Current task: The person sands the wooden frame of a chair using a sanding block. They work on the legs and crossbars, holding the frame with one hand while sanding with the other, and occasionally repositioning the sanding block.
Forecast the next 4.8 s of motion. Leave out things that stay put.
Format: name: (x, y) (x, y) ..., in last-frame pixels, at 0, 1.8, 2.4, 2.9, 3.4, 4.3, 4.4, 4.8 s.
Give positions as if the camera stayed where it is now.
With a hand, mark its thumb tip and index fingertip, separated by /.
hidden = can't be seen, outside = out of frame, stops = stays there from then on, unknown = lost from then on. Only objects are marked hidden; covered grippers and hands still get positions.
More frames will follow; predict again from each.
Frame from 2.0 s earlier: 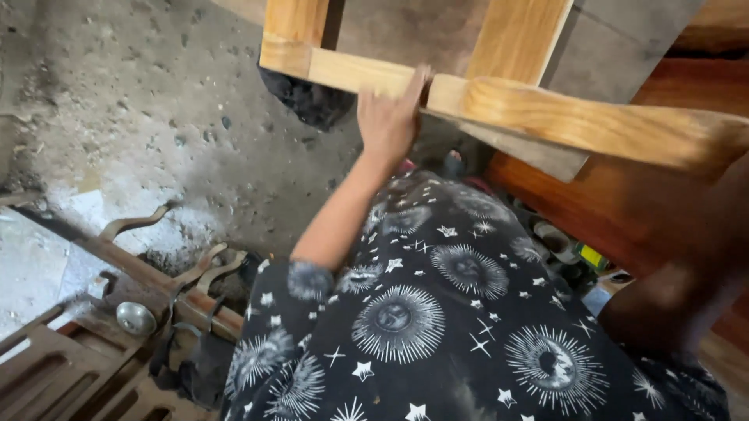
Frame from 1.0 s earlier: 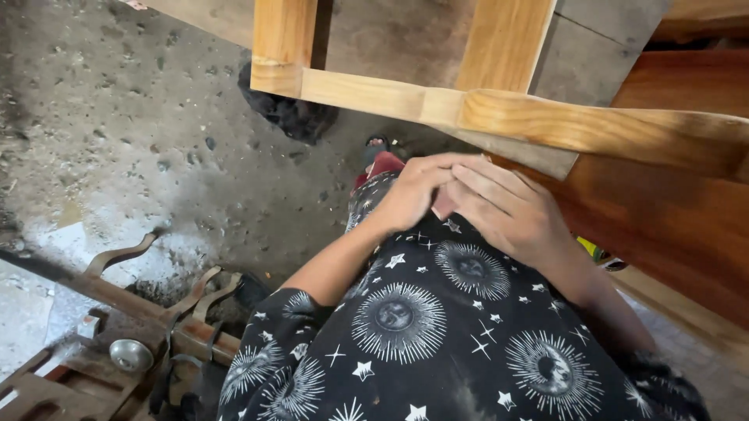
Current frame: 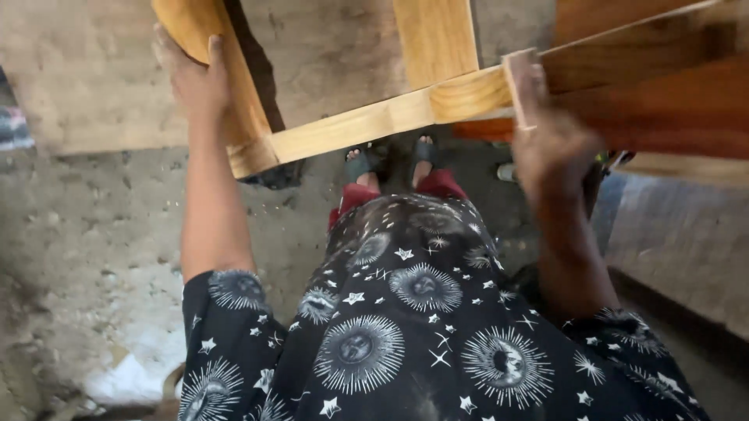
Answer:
light wooden chair frame: (433, 23) outside (422, 3) (426, 27) (431, 51) (423, 7) outside outside
reddish sanding block: (524, 89) (534, 60) (519, 83) hidden hidden (474, 73) (479, 70) (506, 49)
left hand: (215, 41)/(153, 29) (211, 16)/outside (232, 10)/outside (225, 14)/outside (226, 18)/outside (187, 7)/(187, 17) (168, 27)/(226, 56) (199, 78)/(240, 83)
right hand: (536, 95)/(539, 74) (530, 75)/(510, 68) (517, 104)/(513, 85) (480, 94)/(472, 90) unknown

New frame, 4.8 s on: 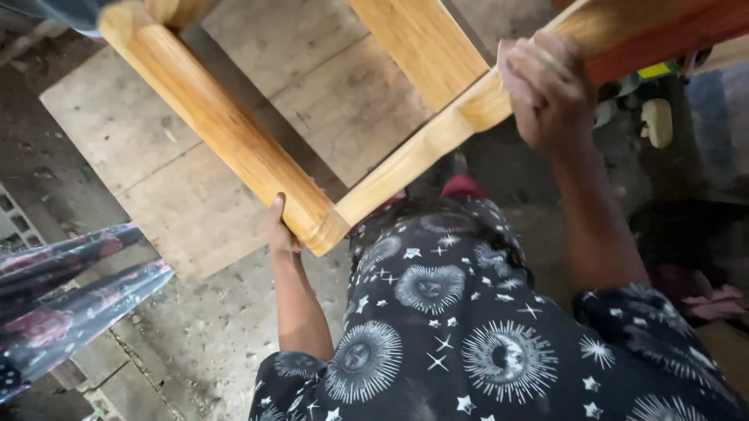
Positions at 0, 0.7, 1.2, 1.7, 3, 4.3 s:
light wooden chair frame: (404, 29) (425, 6) outside outside outside outside
reddish sanding block: (513, 68) (526, 50) hidden hidden hidden hidden
left hand: (279, 197)/(305, 183) (281, 193)/(326, 161) (322, 191)/(366, 176) (331, 194)/(367, 180) (320, 196)/(357, 176) (333, 191)/(374, 175)
right hand: (522, 75)/(513, 56) (529, 65)/(530, 35) (545, 49)/(547, 24) (568, 25)/(569, 11) unknown

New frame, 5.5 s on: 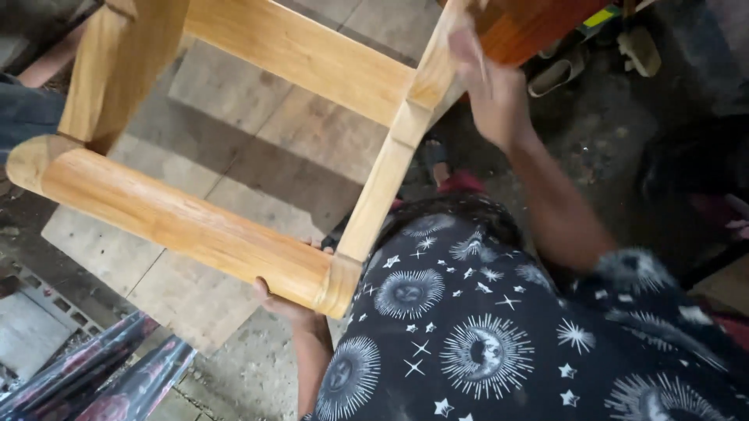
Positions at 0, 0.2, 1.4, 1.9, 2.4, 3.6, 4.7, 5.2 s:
light wooden chair frame: (298, 56) (303, 61) (290, 70) (298, 66) (290, 74) (289, 74) (300, 73) (311, 78)
reddish sanding block: (465, 47) (452, 37) (449, 33) (438, 34) hidden hidden hidden (426, 92)
left hand: (259, 280)/(303, 244) (259, 279)/(304, 246) (263, 277)/(287, 242) (261, 276)/(268, 248) (255, 280)/(285, 240) (264, 278)/(303, 244) (263, 277)/(295, 241) (274, 271)/(302, 235)
right hand: (474, 54)/(465, 29) (450, 44)/(455, 17) (432, 11)/(461, 35) (415, 8)/(447, 18) unknown

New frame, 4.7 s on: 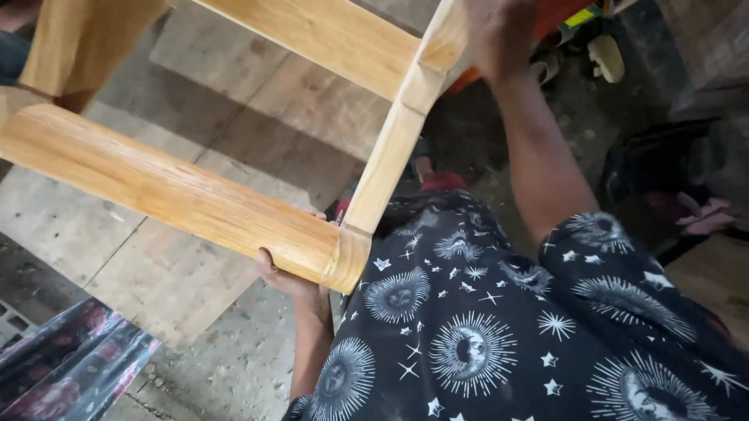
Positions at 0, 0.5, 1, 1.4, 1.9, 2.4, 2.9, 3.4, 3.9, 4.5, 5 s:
light wooden chair frame: (310, 26) (320, 33) (318, 53) (324, 53) (327, 43) (342, 41) (339, 35) (344, 40) (350, 46) (360, 48) (367, 45)
reddish sanding block: hidden (438, 59) (439, 58) (439, 58) (439, 57) (445, 58) (454, 63) (464, 28) (455, 56) (461, 52) (462, 49)
left hand: (264, 251)/(296, 215) (274, 245)/(301, 210) (274, 250)/(310, 215) (278, 251)/(310, 215) (280, 248)/(315, 212) (284, 249)/(313, 210) (283, 247)/(315, 207) (281, 248)/(312, 207) (288, 247)/(314, 206) (292, 243)/(320, 204) (293, 244)/(331, 209)

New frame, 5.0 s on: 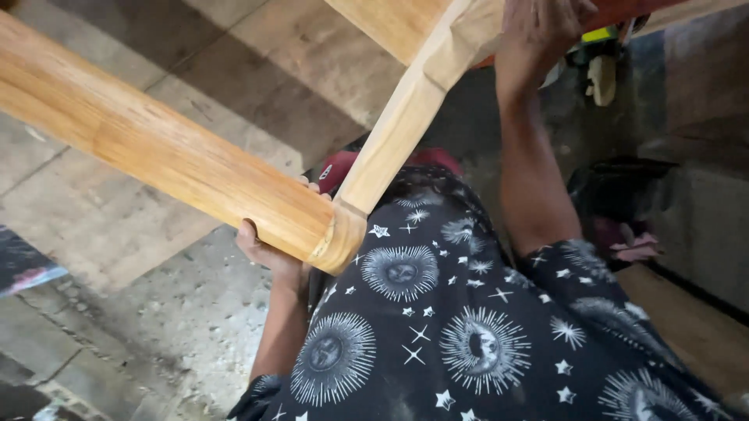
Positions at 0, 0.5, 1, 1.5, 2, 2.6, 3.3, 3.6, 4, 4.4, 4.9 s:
light wooden chair frame: (377, 12) (370, 1) (374, 10) outside outside outside outside outside outside outside outside
reddish sanding block: (477, 42) (478, 38) (488, 20) outside outside outside outside outside outside hidden hidden
left hand: (247, 225)/(298, 190) (250, 223)/(293, 185) (241, 223)/(288, 185) (247, 226)/(286, 184) (251, 217)/(280, 180) (234, 215)/(281, 175) (231, 218)/(284, 182) (245, 223)/(283, 180) (239, 228)/(284, 187) (234, 225)/(283, 187) (234, 223)/(279, 187)
right hand: (570, 18)/(569, 20) (557, 52)/(531, 56) (514, 5)/(530, 17) (510, 16)/outside (475, 9)/(485, 29) (487, 16)/(493, 3) (539, 8)/(523, 10) (574, 13)/outside outside (527, 7)/outside (485, 30)/outside

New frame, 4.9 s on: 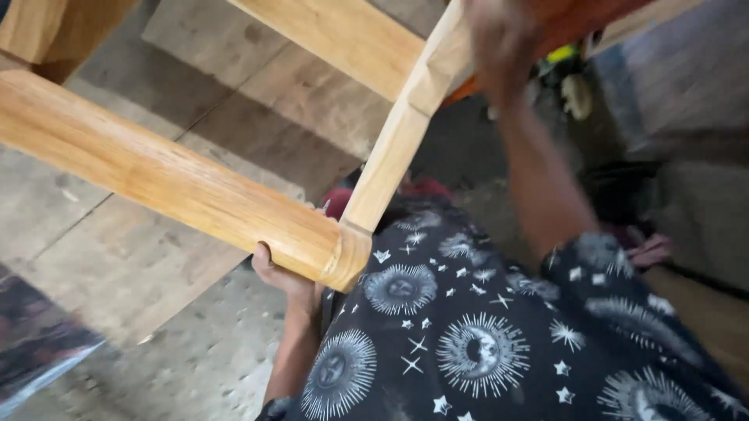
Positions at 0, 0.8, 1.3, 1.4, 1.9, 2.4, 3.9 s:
light wooden chair frame: (322, 26) (319, 52) (319, 58) (319, 61) (306, 79) (306, 85) (319, 2)
reddish sanding block: hidden (441, 62) (438, 59) (439, 74) (443, 84) (432, 65) (433, 53)
left hand: (261, 242)/(298, 208) (259, 243)/(298, 213) (262, 242)/(294, 213) (262, 243)/(294, 213) (268, 243)/(298, 207) (256, 246)/(287, 209) (456, 50)/(425, 33)
right hand: (468, 52)/(460, 24) (457, 66)/(452, 48) (416, 39)/(451, 50) (427, 42)/(464, 58) (433, 57)/(468, 62) (432, 51)/(433, 46) (430, 23)/(445, 24)

